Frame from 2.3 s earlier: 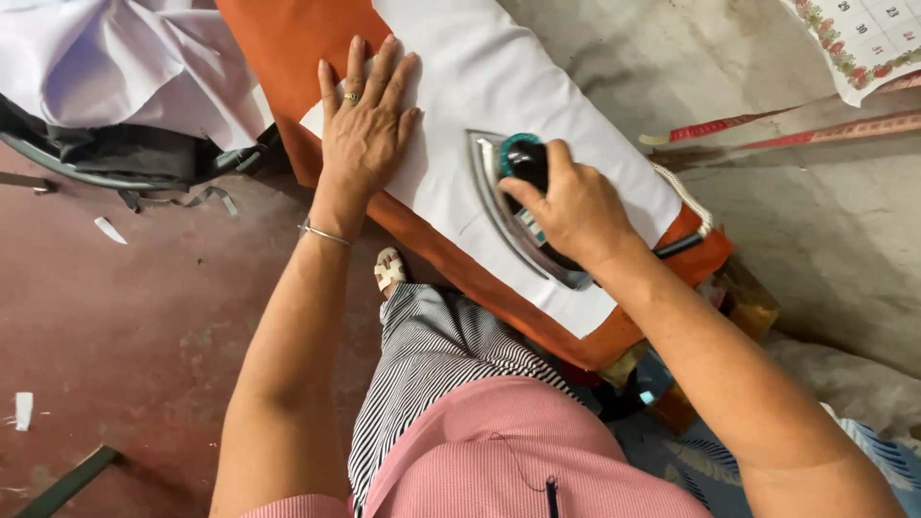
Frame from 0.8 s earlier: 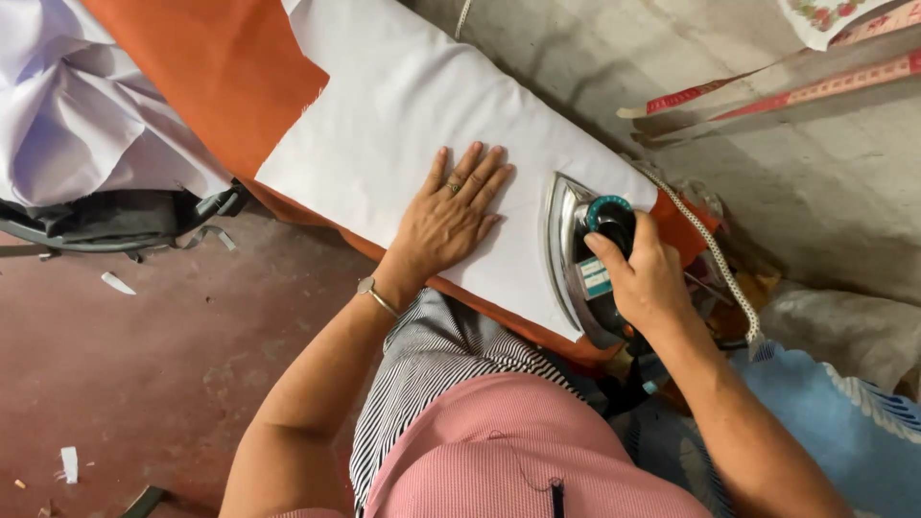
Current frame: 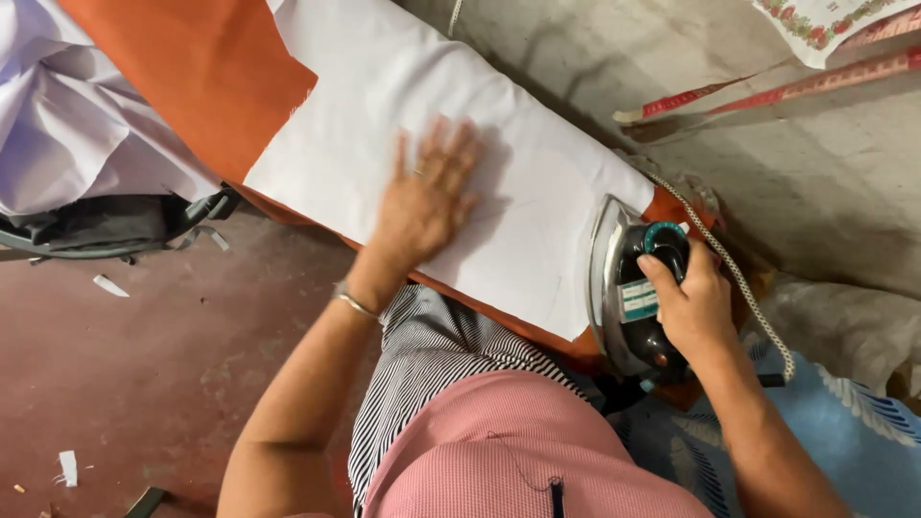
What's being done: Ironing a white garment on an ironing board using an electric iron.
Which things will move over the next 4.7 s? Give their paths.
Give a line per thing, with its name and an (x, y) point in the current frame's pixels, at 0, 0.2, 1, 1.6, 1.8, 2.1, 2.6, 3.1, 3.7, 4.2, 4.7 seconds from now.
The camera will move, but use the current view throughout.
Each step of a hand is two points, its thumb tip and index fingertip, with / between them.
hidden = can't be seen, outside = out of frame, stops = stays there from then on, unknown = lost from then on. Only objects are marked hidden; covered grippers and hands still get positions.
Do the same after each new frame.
black and teal electric iron: (640, 291) (626, 280) (586, 269) (576, 283) (575, 303) (582, 314) (577, 322) (584, 279) (602, 236) (658, 298) (564, 228)
left hand: (476, 192)/(479, 136) (414, 144)/(380, 79) (412, 143)/(376, 79) (416, 144)/(377, 77) (416, 143)/(377, 76) (416, 141)/(377, 72) (413, 143)/(374, 75) (405, 144)/(367, 78) stops
right hand: (646, 255)/(678, 244) (635, 249)/(663, 211) (592, 246)/(623, 211) (572, 269)/(598, 240) (571, 308)/(595, 269) (579, 331)/(602, 270) (568, 344)/(575, 278) (579, 273)/(590, 211) (607, 198)/(636, 147) (682, 253)/(714, 214) (580, 184)/(617, 134)

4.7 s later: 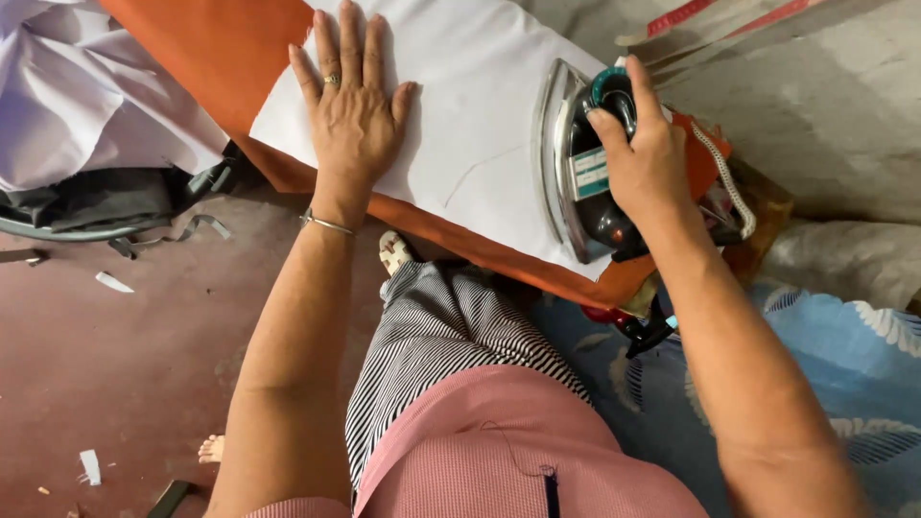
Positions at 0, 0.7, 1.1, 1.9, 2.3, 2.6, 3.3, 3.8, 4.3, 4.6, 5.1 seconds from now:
black and teal electric iron: (587, 165) (590, 304) (603, 201) (481, 199) (462, 221) (469, 258) (605, 203) (629, 197) (707, 245) (763, 241) (742, 271)
left hand: (419, 80)/(375, 14) (414, 89)/(367, 22) (408, 84)/(368, 16) (367, 75)/(334, 13) (362, 75)/(329, 13) (360, 63)/outside (364, 72)/(327, 4) (361, 70)/(323, 7) (370, 74)/(326, 6) (378, 77)/(321, 8) (305, 113)/(258, 94)
right hand: (603, 114)/(639, 59) (594, 314)/(598, 252) (609, 154)/(631, 84) (473, 159)/(495, 90) (447, 200)/(460, 129) (454, 270)/(438, 197) (614, 156)/(644, 101) (643, 142)/(680, 94) (731, 197)/(758, 154) (781, 204)/(816, 164) (762, 239)/(788, 198)

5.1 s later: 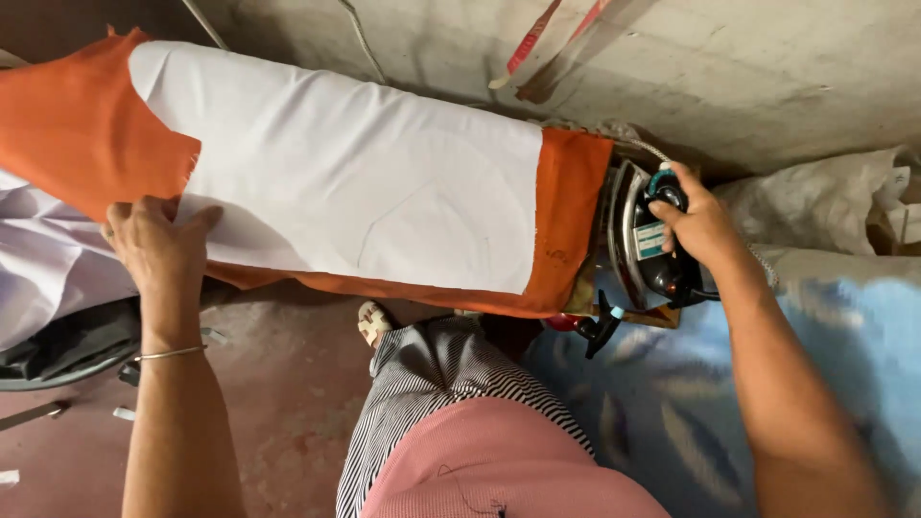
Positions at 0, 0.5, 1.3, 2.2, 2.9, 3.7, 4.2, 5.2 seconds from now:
black and teal electric iron: (653, 240) (645, 237) (647, 234) (647, 234) (647, 234) (647, 234) (674, 235) (421, 190)
white garment piece: (360, 180) (359, 172) (388, 118) outside (387, 194) (373, 187) (359, 168) (359, 168)
left hand: (220, 215)/(175, 212) (205, 213)/(199, 216) (128, 35)/(158, 27) outside (368, 61)/(359, 63) (365, 187)/(321, 136) (350, 180)/(307, 140) (343, 173)/(310, 131)
right hand: (656, 206)/(668, 164) (651, 200)/(653, 163) (570, 209)/(564, 202) (431, 498)/(400, 467) (564, 232)/(559, 231) (608, 238)/(646, 193) (692, 196)/(686, 218) (415, 161)/(443, 183)

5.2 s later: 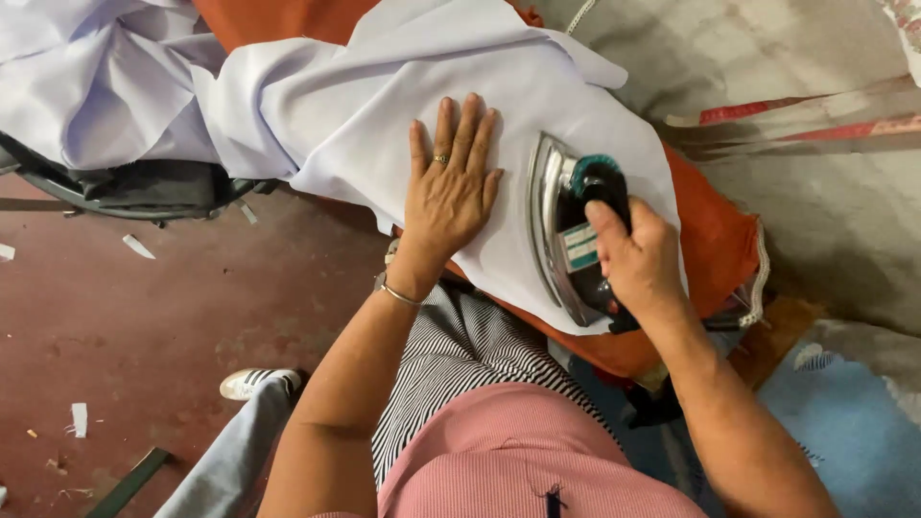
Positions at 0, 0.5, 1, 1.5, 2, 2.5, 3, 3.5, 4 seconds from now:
black and teal electric iron: (578, 233) (631, 164) (617, 183) (554, 238) (581, 276) (638, 302) (704, 323) (590, 290) (605, 302)
left hand: (500, 170)/(491, 112) (510, 178)/(491, 113) (508, 180)/(494, 119) (524, 101)/(522, 41) (525, 97)/(518, 41) (525, 95)/(516, 39) (555, 155)/(563, 111) (480, 151)/(464, 88) (451, 117)/(430, 53)
right hand: (594, 208)/(605, 239) (676, 97)/(666, 139) (654, 122)/(648, 159) (566, 215)/(573, 245) (590, 277)/(595, 274) (652, 304)/(650, 286) (727, 314)/(727, 332) (604, 293)/(624, 302) (612, 309)/(632, 306)

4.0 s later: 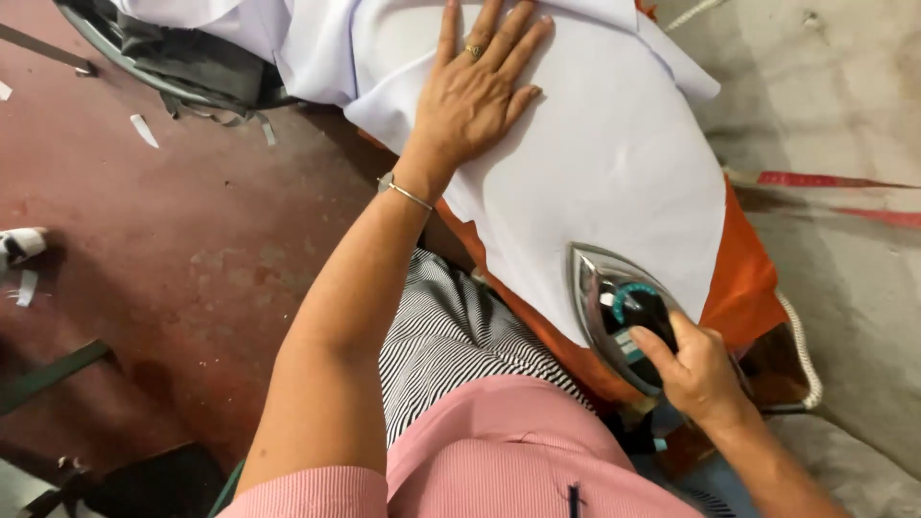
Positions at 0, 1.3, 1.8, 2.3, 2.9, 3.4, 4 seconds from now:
black and teal electric iron: (627, 319) hidden (636, 296) (671, 333) (645, 232) (777, 279) (583, 232)
left hand: (546, 85)/(549, 12) (564, 72)/(567, 8) (569, 70)/(559, 24) (549, 82)/(553, 10) (552, 79)/(558, 8) (561, 83)/(560, 3) (559, 89)/(556, 13)

